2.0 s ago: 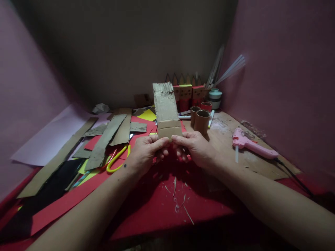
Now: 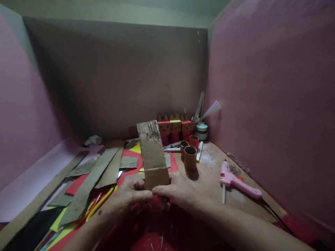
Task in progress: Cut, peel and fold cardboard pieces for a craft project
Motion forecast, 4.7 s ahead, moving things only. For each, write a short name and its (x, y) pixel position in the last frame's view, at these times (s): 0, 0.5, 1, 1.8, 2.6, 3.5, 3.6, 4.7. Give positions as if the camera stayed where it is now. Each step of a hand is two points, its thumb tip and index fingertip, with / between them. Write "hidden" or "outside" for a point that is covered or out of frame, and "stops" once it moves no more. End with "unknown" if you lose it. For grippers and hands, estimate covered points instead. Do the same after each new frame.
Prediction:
folded brown cardboard strip: (153, 157) (144, 161) (158, 168) (159, 170) (158, 164) (155, 169) (155, 169) (145, 167)
left hand: (155, 197)/(153, 200) (156, 199)/(155, 202) (162, 213)/(165, 211) (162, 191)/(162, 197) (155, 180)/(153, 175) (161, 188)/(152, 188) (161, 188)/(152, 187) (153, 180)/(144, 181)
right hand: (154, 193)/(153, 194) (155, 196)/(150, 198) (157, 192)/(157, 193) (165, 177)/(163, 186) (162, 184)/(159, 180) (163, 176)/(161, 173) (163, 179)/(161, 173) (153, 198)/(155, 208)

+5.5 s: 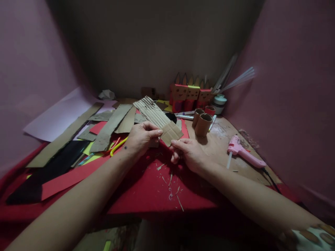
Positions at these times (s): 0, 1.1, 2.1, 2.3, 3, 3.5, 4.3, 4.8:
folded brown cardboard strip: (158, 121) (181, 126) (185, 121) (185, 122) (180, 117) (177, 120) (169, 123) (181, 138)
left hand: (166, 131)/(157, 131) (170, 130)/(165, 133) (182, 146)/(177, 154) (181, 147)/(176, 154) (175, 135)/(174, 137) (173, 136)/(170, 135) (169, 140)/(168, 131) unknown
right hand: (169, 141)/(172, 150) (177, 134)/(177, 131) (181, 130)/(182, 129) (180, 130)/(182, 129) (175, 135)/(173, 131) (179, 136)/(173, 135) (175, 141)/(172, 137) (179, 138)/(177, 131)

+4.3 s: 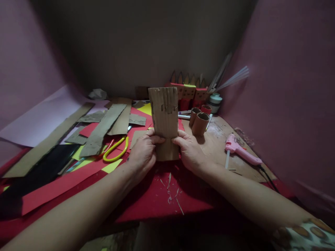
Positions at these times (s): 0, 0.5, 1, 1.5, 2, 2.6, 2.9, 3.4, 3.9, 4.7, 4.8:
folded brown cardboard strip: (165, 123) (179, 138) (184, 131) (179, 126) (168, 129) (169, 128) (168, 131) (168, 132) (167, 130) (159, 133) (160, 133)
right hand: (173, 142)/(169, 137) (177, 138)/(174, 131) unknown

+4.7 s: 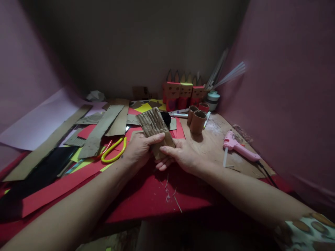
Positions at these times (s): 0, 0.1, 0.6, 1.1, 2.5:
folded brown cardboard strip: (156, 132) (156, 133) (154, 134) (160, 132) (167, 127)
right hand: (158, 149)/(158, 152) (158, 147)/(157, 153) (159, 149)/(155, 157) (161, 145)/(155, 149) (167, 137)/(164, 132)

